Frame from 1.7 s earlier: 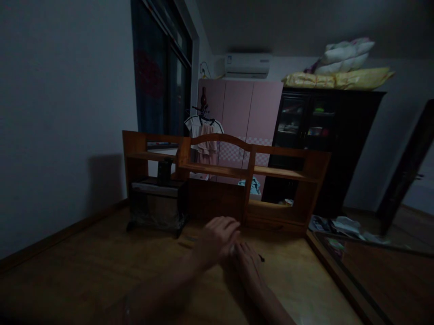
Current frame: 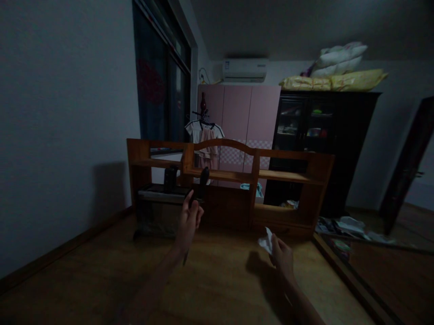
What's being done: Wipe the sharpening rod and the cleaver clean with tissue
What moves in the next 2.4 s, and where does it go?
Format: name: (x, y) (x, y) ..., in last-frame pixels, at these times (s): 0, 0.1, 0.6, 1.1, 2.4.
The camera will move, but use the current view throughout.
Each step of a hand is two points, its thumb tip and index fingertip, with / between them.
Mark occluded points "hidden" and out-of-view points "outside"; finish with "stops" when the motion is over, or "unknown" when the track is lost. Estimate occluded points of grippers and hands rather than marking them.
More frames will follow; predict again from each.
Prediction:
sharpening rod with black handle: (195, 212) (192, 210) (155, 148) (148, 146) hidden
white tissue: (267, 242) (265, 241) (255, 248) (253, 248) (250, 250)
left hand: (197, 203)/(198, 194) (193, 194)/(199, 188) (155, 127)/(154, 127) (148, 132)/(143, 127) (165, 182)/(164, 178)
right hand: (274, 236)/(269, 246) (272, 237)/(267, 246) (260, 244)/(257, 252) (259, 244)/(256, 252) (255, 247)/(251, 254)

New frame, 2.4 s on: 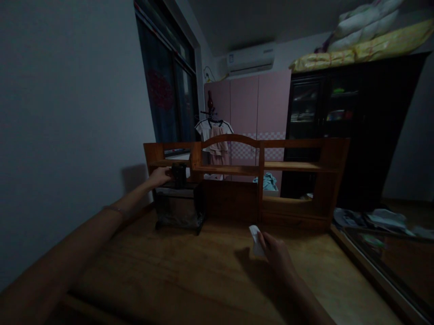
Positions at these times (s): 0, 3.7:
white tissue: (256, 239) (269, 243)
left hand: (175, 178)/(175, 175) (242, 236)/(251, 246)

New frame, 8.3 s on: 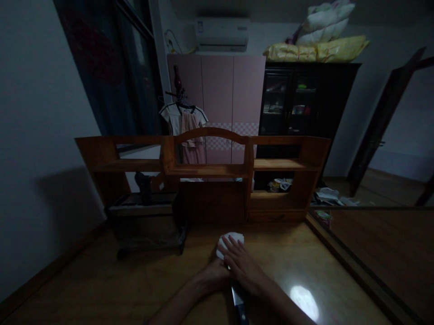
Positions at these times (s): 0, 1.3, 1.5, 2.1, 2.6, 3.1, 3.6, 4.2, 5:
white tissue: (231, 243) (241, 237) (244, 238) (245, 241) (225, 248) (236, 240) (242, 245) (242, 243) (241, 240)
left hand: (241, 277)/(244, 263) (240, 277)/(244, 265) (240, 277)/(244, 264) (241, 277)/(245, 264) (239, 279)/(241, 255) (241, 281)/(245, 267) (241, 280)/(245, 264) (242, 280)/(246, 262) (241, 281)/(245, 260)
right hand: (228, 259)/(220, 244) (242, 252)/(236, 235) (244, 249)/(239, 235) (242, 255)/(237, 240) (232, 266)/(222, 249) (237, 258)/(229, 242) (242, 251)/(240, 251) (246, 248)/(249, 261) (241, 252)/(241, 238)

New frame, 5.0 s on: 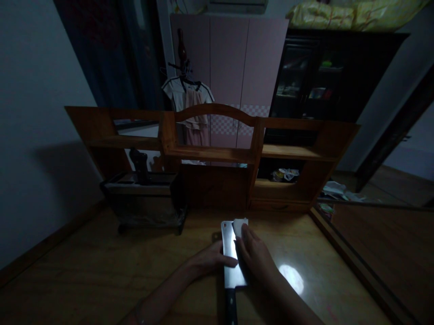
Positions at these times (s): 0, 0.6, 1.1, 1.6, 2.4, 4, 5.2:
white tissue: (241, 227) (236, 229) (236, 232) (231, 226) (249, 243) (249, 251) (241, 232)
right hand: (240, 239)/(241, 225) (234, 246)/(229, 228) (234, 249)/(226, 234) (225, 244)/(223, 224) (242, 262)/(239, 241) (231, 279)/(235, 250) (231, 248)/(235, 229)

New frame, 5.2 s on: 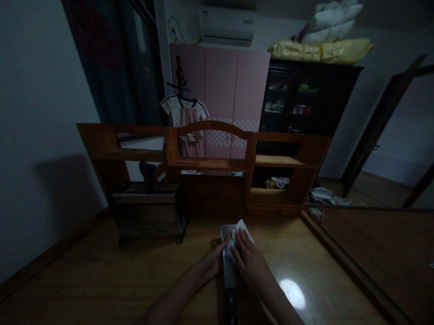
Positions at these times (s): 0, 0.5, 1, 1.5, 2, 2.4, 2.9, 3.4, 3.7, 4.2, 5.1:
white tissue: (241, 234) (253, 256) (259, 274) (262, 280) (262, 281) (258, 276) (254, 275) (250, 253) (243, 235) (240, 240) (237, 236)
left hand: (233, 235)/(243, 240) (228, 233)/(244, 245) (229, 234)/(239, 243) (233, 239)/(239, 246) (235, 241)/(238, 248) (237, 254)/(238, 250) (238, 250)/(238, 249) (229, 233)/(240, 241) (226, 230)/(238, 237) stops
right hand: (233, 249)/(235, 232) (237, 281)/(240, 256) (246, 299)/(240, 274) (252, 305)/(243, 280) (254, 312)/(244, 283) (247, 304)/(243, 276) (245, 303)/(244, 278) (241, 277)/(239, 252) (230, 251)/(232, 232) (232, 266)/(227, 246) (224, 258)/(225, 238)

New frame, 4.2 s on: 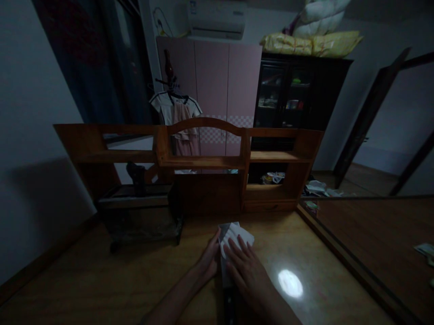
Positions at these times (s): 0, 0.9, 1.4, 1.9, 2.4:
white tissue: (237, 238) (234, 234) (235, 237) (244, 246) (231, 230)
right hand: (230, 265)/(224, 246) (222, 258)/(222, 237) (227, 262)/(222, 243) (236, 265)/(233, 246) (226, 254)/(221, 235)

